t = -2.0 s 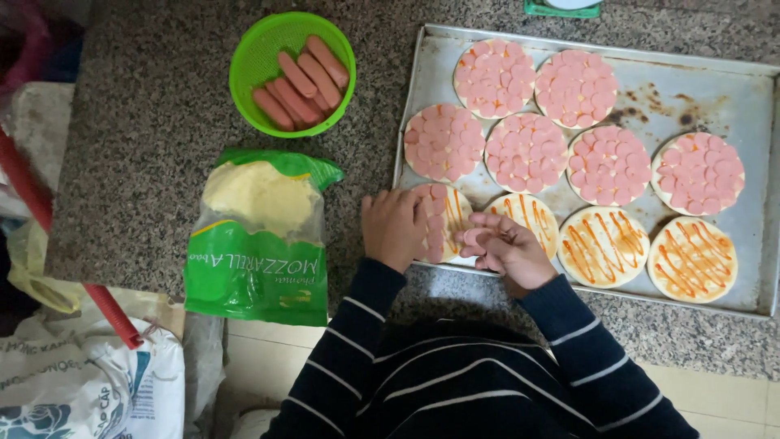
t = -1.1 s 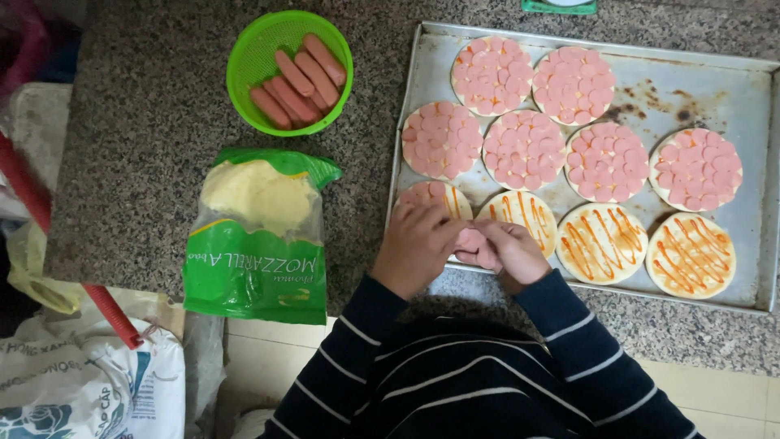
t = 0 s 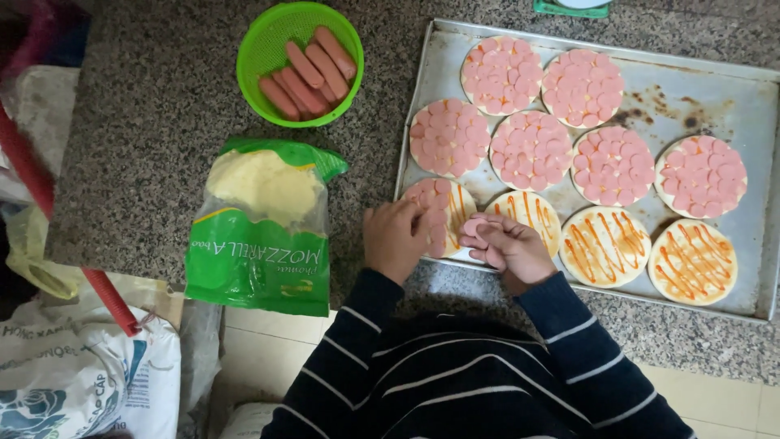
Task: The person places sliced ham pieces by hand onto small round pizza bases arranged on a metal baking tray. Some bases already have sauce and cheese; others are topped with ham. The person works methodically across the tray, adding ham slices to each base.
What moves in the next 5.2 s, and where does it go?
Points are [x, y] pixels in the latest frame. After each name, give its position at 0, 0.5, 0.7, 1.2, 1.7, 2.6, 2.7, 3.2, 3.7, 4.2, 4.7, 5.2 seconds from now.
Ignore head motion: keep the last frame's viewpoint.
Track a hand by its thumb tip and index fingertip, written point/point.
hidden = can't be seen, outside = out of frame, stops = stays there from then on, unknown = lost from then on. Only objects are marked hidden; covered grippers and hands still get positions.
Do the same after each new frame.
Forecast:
handful of pink ham slices: [483, 240] [481, 242] [475, 243] [474, 246] [475, 243] [474, 253] stops
left hand: [430, 217]/[422, 218] [423, 214]/[410, 225] [431, 211]/[421, 218] [440, 227]/[431, 229] [423, 230]/[413, 238] [451, 231]/[458, 235] [456, 237]/[450, 232] [456, 233]/[445, 243] [453, 235]/[441, 238] [456, 232]/[453, 227] [450, 233]/[445, 241] [453, 240]/[447, 242]
right hand: [475, 226]/[471, 216] [474, 221]/[470, 220] [470, 225]/[464, 226] [469, 228]/[460, 231] [468, 228]/[463, 225] [462, 232]/[455, 229] [461, 230]/[455, 230] [462, 228]/[461, 229] [460, 229]/[455, 231] [458, 229]/[455, 231] [461, 229]/[457, 234] [463, 228]/[462, 234]

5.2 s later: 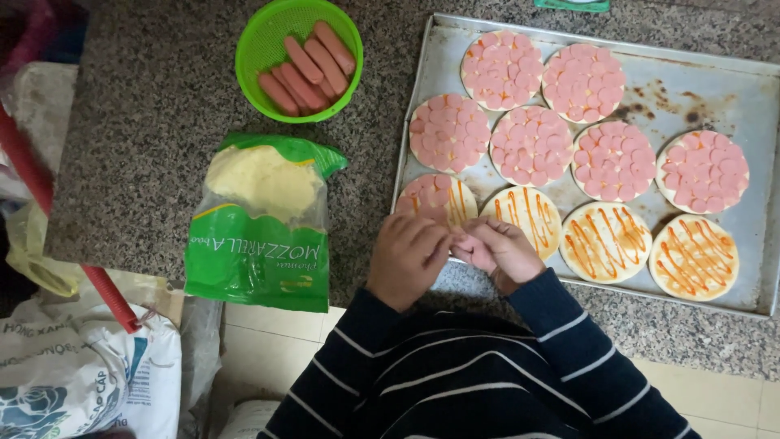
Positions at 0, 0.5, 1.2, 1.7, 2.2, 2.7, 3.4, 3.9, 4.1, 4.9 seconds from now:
handful of pink ham slices: [475, 250] [477, 241] [468, 245] [466, 246] [472, 245] [515, 266] outside hidden hidden hidden
left hand: [453, 236]/[447, 239] [423, 210]/[417, 208] [452, 219]/[443, 217] [413, 214]/[407, 215] [413, 215]/[402, 220] [444, 230]/[432, 235] [632, 323]/[622, 317] outside outside outside
right hand: [464, 225]/[463, 231] [465, 219]/[467, 218] [458, 229]/[453, 217] [454, 232]/[451, 228] [465, 224]/[455, 223] [529, 237]/[512, 252] outside outside outside outside

